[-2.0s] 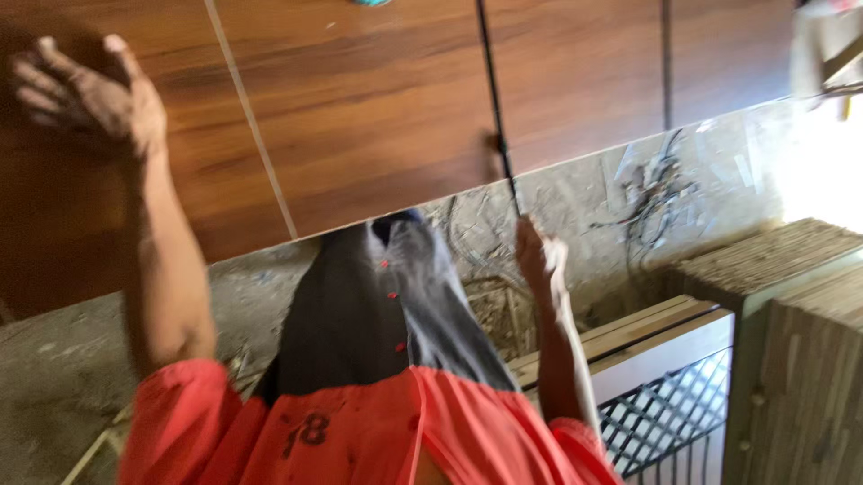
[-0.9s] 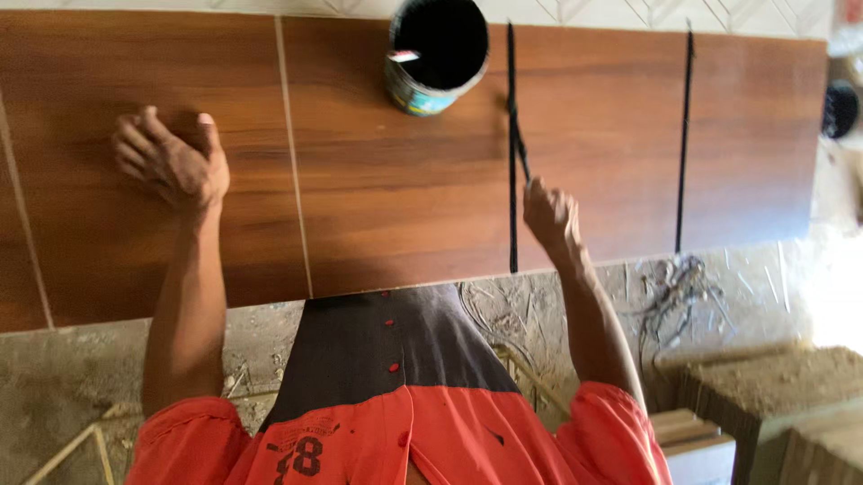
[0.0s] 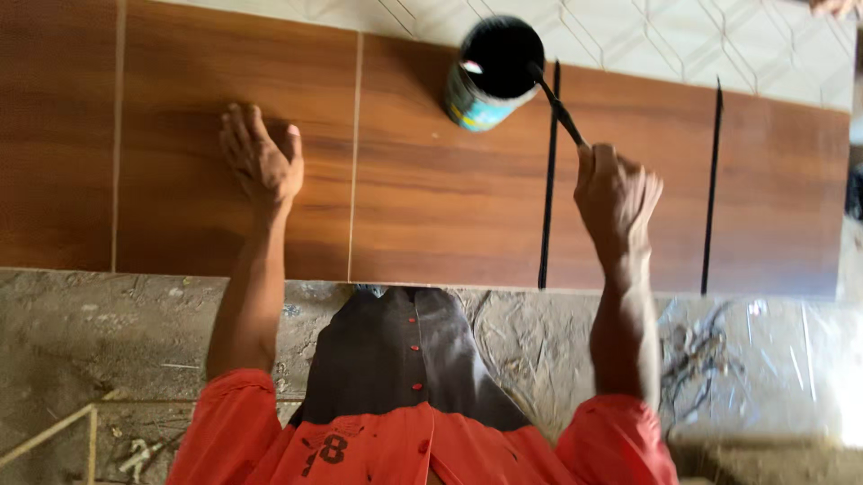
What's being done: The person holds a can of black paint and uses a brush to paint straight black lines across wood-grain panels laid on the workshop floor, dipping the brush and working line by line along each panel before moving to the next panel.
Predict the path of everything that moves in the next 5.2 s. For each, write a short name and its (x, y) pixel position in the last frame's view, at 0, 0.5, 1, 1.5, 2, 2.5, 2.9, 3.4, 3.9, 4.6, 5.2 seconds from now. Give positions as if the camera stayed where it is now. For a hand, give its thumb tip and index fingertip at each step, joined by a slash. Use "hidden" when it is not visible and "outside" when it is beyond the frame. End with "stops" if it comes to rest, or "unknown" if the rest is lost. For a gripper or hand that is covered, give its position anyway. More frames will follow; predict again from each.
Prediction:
black paint-covered toothbrush: (558, 109) (538, 57) (560, 108) (406, 153) (408, 173) (411, 70) (405, 247) (415, 204) (415, 112) (409, 294) (467, 188)
left hand: (293, 129)/(249, 105) (285, 124)/(248, 107) (290, 117)/(253, 102) (203, 122)/(168, 90) (143, 118)/(92, 83) (160, 128)/(109, 90) (151, 137)/(103, 99) (151, 139)/(98, 103) (141, 143)/(95, 109) (152, 142)/(111, 109) (129, 148)/(100, 124)
right hand: (582, 153)/(593, 174) (562, 65)/(577, 69) (588, 136)/(604, 146) (421, 198)/(420, 204) (414, 214)/(418, 229) (420, 94)/(427, 104) (405, 294)/(412, 300) (418, 251)/(425, 259) (420, 151)/(427, 169) (406, 342)/(412, 348) (487, 244)/(490, 252)

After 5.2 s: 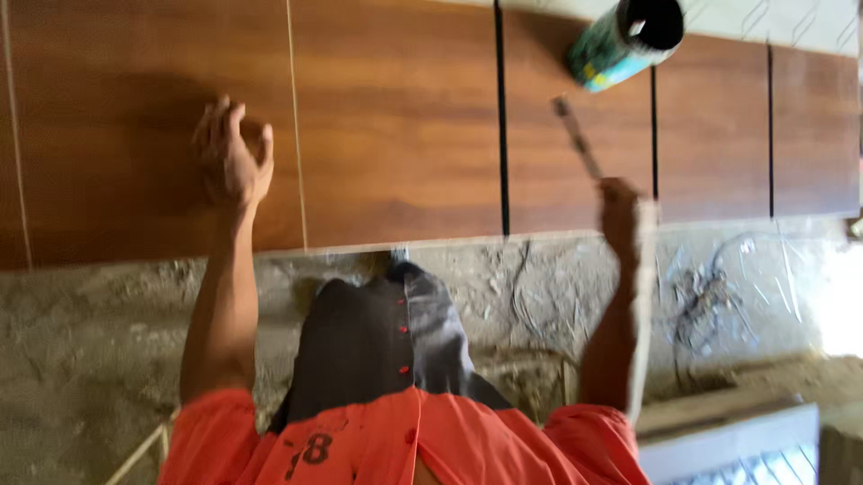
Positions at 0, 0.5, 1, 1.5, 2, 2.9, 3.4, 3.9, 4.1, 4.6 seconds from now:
black paint-covered toothbrush: (578, 140) (636, 42) (654, 74) (652, 77) (349, 132) (346, 41) (374, 275) (385, 271) (372, 171) (415, 15)
left hand: (266, 130)/(240, 108) (228, 135)/(204, 121) (206, 147)/(193, 137) (140, 125)/(107, 106) outside outside unknown
right hand: (605, 187)/(603, 196) (641, 34)/(667, 53) (681, 102)/(686, 125) (666, 132)/(649, 144) (364, 175)/(367, 185) (352, 72)/(366, 79) (374, 322)/(380, 327) (385, 312)/(393, 317) (377, 209)/(386, 221) (453, 63)/(449, 70)

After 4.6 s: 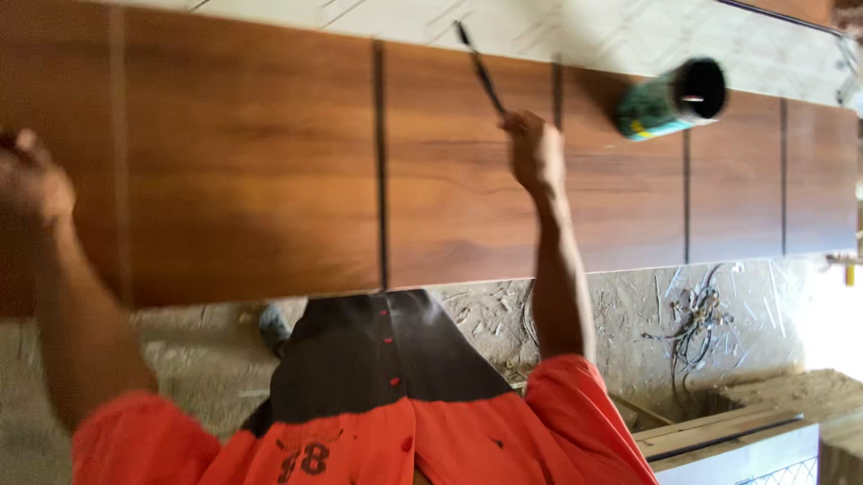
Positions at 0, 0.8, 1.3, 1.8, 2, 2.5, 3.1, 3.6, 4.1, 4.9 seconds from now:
black paint-covered toothbrush: (483, 73) (688, 126) (706, 130) (376, 133) (240, 158) (226, 168) (214, 132) (267, 299) (256, 254) (256, 333)
right hand: (517, 118)/(511, 123) (700, 126)/(712, 154) (708, 172)/(696, 183) (387, 196)/(374, 208) (258, 210)/(265, 218) (234, 210)/(246, 223) (223, 168)/(237, 178) (264, 348)/(273, 353) (255, 295)/(268, 304) (249, 381)/(262, 379)

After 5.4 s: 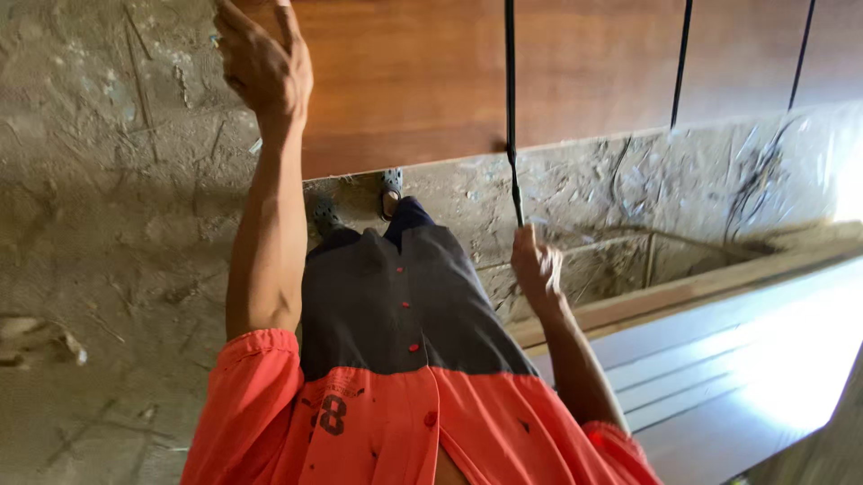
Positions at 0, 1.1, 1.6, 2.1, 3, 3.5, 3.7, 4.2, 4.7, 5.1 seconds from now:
black paint-covered toothbrush: (515, 189) (486, 183) (629, 145) outside outside outside outside outside outside outside
right hand: (516, 224)/(524, 221) (495, 225)/(501, 230) (629, 201)/(622, 190) outside outside outside outside outside outside outside

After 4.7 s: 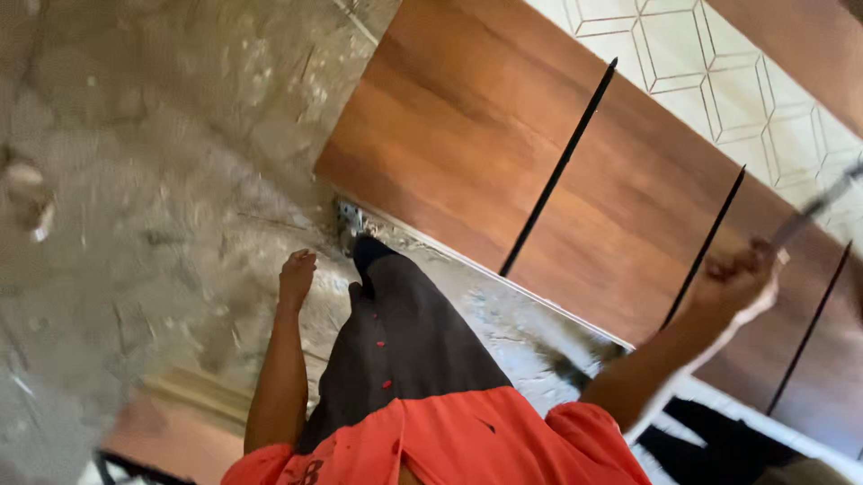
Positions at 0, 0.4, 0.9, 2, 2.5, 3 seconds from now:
black paint-covered toothbrush: (812, 212) (607, 118) (492, 82) (462, 139) (466, 148) (620, 207)
left hand: (315, 246)/(310, 243) (211, 204)/(215, 217) (138, 33)/(139, 43) outside outside outside
right hand: (780, 255)/(758, 250) (589, 168)/(560, 164) (463, 123)/(443, 116) (424, 132)/(412, 135) (434, 125)/(420, 132) (605, 208)/(586, 210)

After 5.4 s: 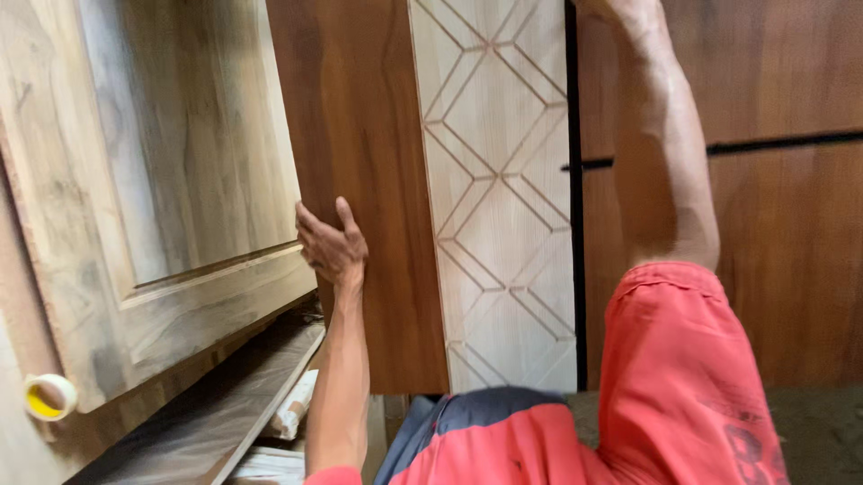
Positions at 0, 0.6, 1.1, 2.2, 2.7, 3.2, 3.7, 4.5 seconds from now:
black paint-covered toothbrush: hidden (606, 353) (596, 307) outside outside outside outside hidden
left hand: (340, 197)/(295, 202) (374, 182)/(315, 165) (414, 235)/(369, 207) (663, 254)/(609, 236) (573, 282)/(520, 296) (548, 314)/(528, 356) (577, 193)/(544, 233) (734, 36)/(704, 93)
right hand: (556, 4)/(575, 5) (610, 396)/(621, 411) (599, 336)/(611, 346) outside outside outside outside outside

